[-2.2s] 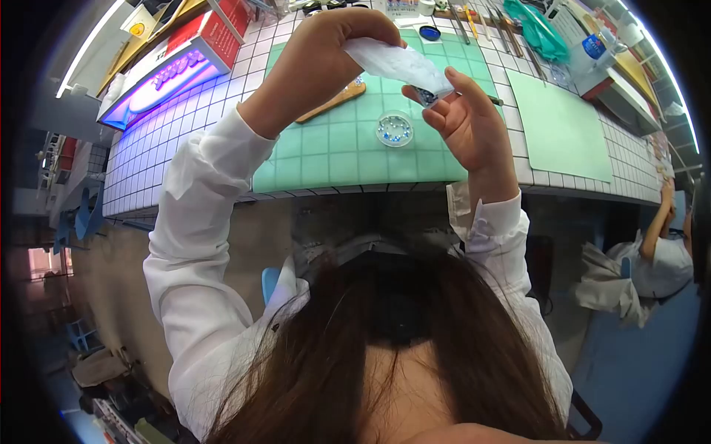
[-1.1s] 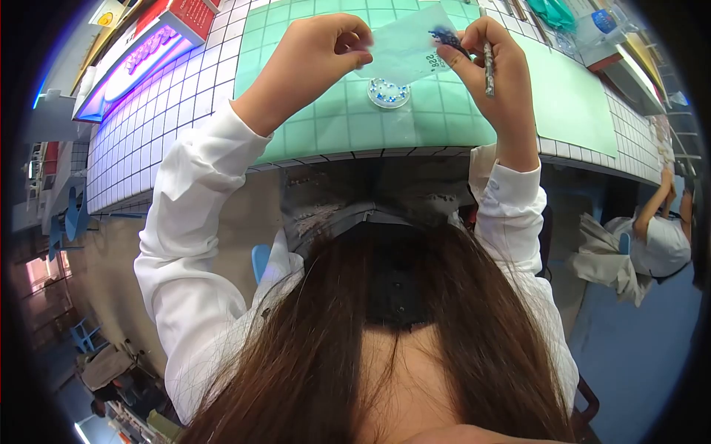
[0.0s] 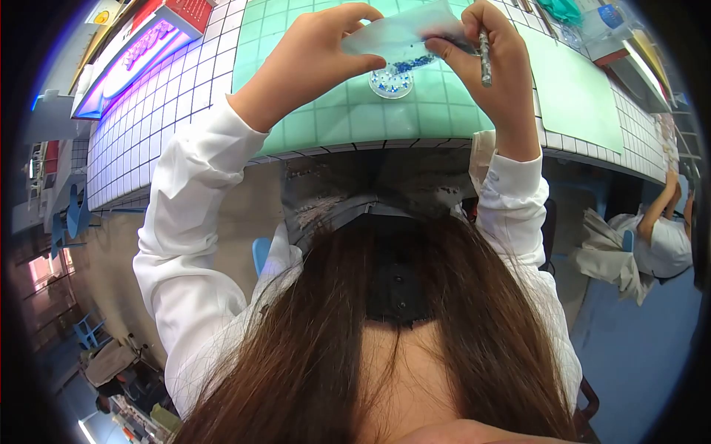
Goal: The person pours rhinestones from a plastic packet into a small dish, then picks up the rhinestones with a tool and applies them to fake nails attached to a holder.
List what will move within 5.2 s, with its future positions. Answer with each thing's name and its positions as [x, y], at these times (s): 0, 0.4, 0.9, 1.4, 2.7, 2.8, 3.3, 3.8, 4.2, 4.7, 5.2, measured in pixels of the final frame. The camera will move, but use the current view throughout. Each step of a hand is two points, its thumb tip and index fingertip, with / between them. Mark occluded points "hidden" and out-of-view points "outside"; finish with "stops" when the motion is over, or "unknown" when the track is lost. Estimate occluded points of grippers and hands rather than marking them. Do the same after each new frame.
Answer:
clear plastic rhinestone packet: [404, 38] [414, 36] [419, 35] [420, 34] [420, 40] [418, 41] [420, 38] [424, 35] outside outside hidden
gray rhinestone picker pencil: [485, 57] [462, 51] [462, 55] [462, 54] [462, 59] [464, 58] [473, 53] [480, 39] [500, 42] [480, 49] [493, 50]
left hand: [384, 49]/[379, 26] [395, 57]/[391, 35] [410, 59]/[405, 29] [421, 59]/[417, 10] [408, 66]/[411, 7] [412, 68]/[416, 4] [368, 40]/[411, 7] [396, 42]/[416, 20] outside outside outside
right hand: [440, 39]/[479, 38] [432, 58]/[467, 25] [432, 50]/[469, 22] [435, 52]/[465, 23] [436, 53]/[467, 27] [439, 53]/[467, 27] [437, 51]/[462, 42] [450, 40]/[464, 32] [478, 19]/[475, 26] [458, 28]/[458, 36] [495, 35]/[470, 39]

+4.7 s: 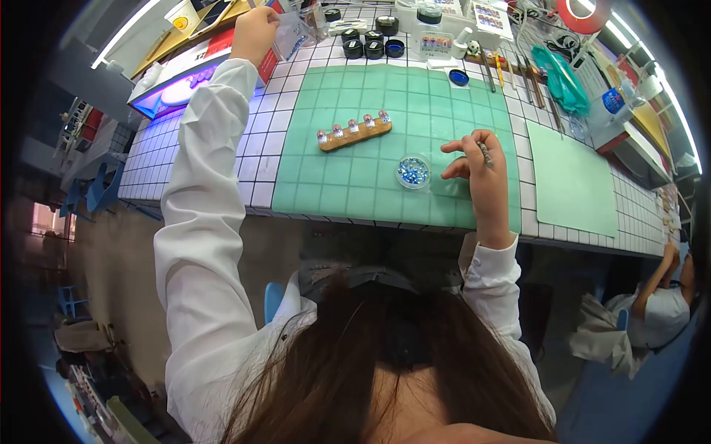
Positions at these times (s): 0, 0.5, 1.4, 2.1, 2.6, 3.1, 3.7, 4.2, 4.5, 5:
gray rhinestone picker pencil: [485, 154] [495, 156] [434, 157] [454, 160] [439, 173] [446, 172] [423, 179] [420, 178] [419, 178] [431, 177]
wooden holder with five fake nails: [354, 133] [354, 133] [328, 133] [359, 145] [361, 147] hidden hidden hidden hidden hidden
left hand: [281, 21]/[278, 16] [298, 40]/[308, 34] [298, 135]/[304, 125] [354, 148]/[344, 133] [357, 149]/[357, 136] unknown
right hand: [470, 137]/[470, 142] [498, 144]/[479, 145] [406, 188]/[427, 165] [436, 171]/[443, 160] [461, 154]/[444, 172] [472, 160]/[460, 171] [419, 190]/[440, 176] [419, 185]/[438, 182] [419, 185]/[437, 181] [434, 185]/[445, 181]

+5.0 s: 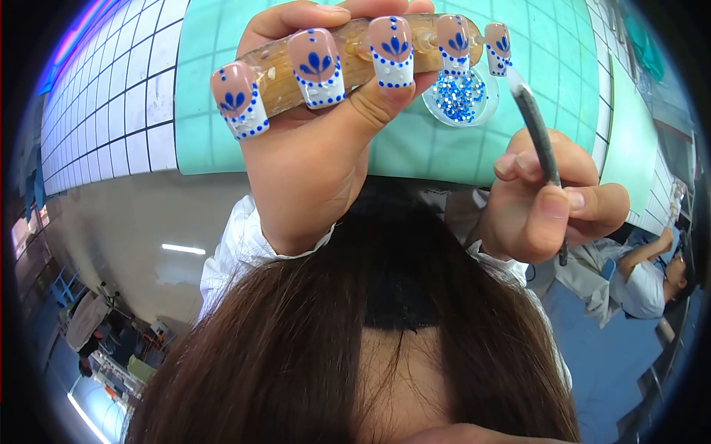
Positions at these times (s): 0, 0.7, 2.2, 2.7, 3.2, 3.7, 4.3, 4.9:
gray rhinestone picker pencil: [547, 158] [526, 153] [539, 158] [537, 158] [520, 162] [519, 162] [529, 167] [526, 155]
right hand: [557, 192]/[576, 188] [507, 128]/[535, 145] [566, 177]/[576, 170] [564, 180]/[574, 172] [521, 194]/[561, 195] [519, 190]/[556, 194] [532, 197]/[566, 197] [515, 141]/[542, 153]

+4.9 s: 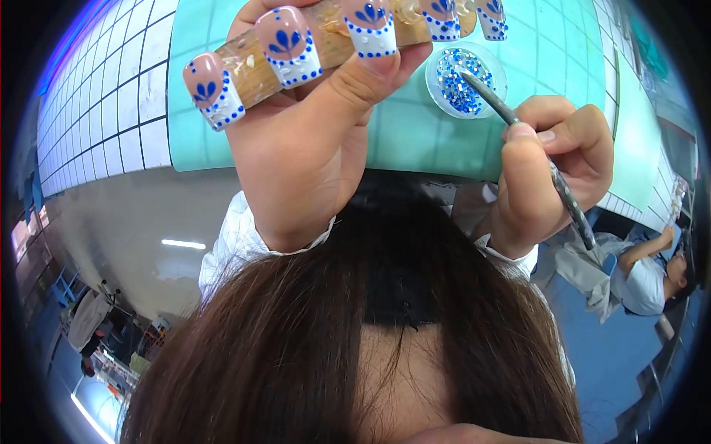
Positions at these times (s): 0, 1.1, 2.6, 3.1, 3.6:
right hand: [526, 136]/[553, 149] [539, 148]/[577, 163] [557, 170]/[577, 172] [558, 169]/[577, 170] [530, 131]/[564, 153]

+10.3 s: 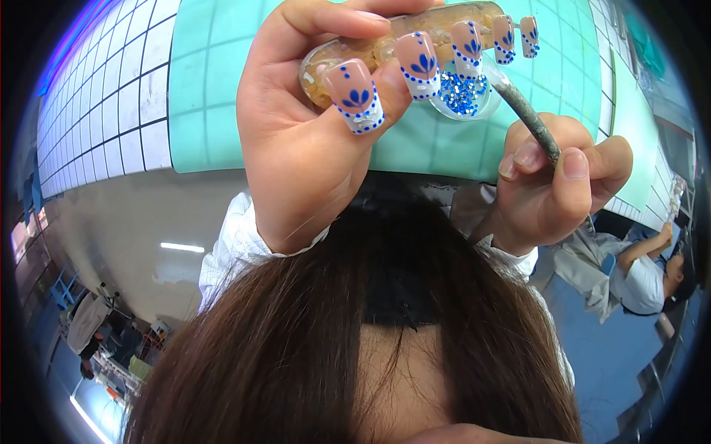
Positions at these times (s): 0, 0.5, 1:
gray rhinestone picker pencil: [550, 147] [563, 157] [536, 147]
right hand: [578, 151]/[584, 161] [590, 162]/[597, 175] [518, 116]/[547, 143]

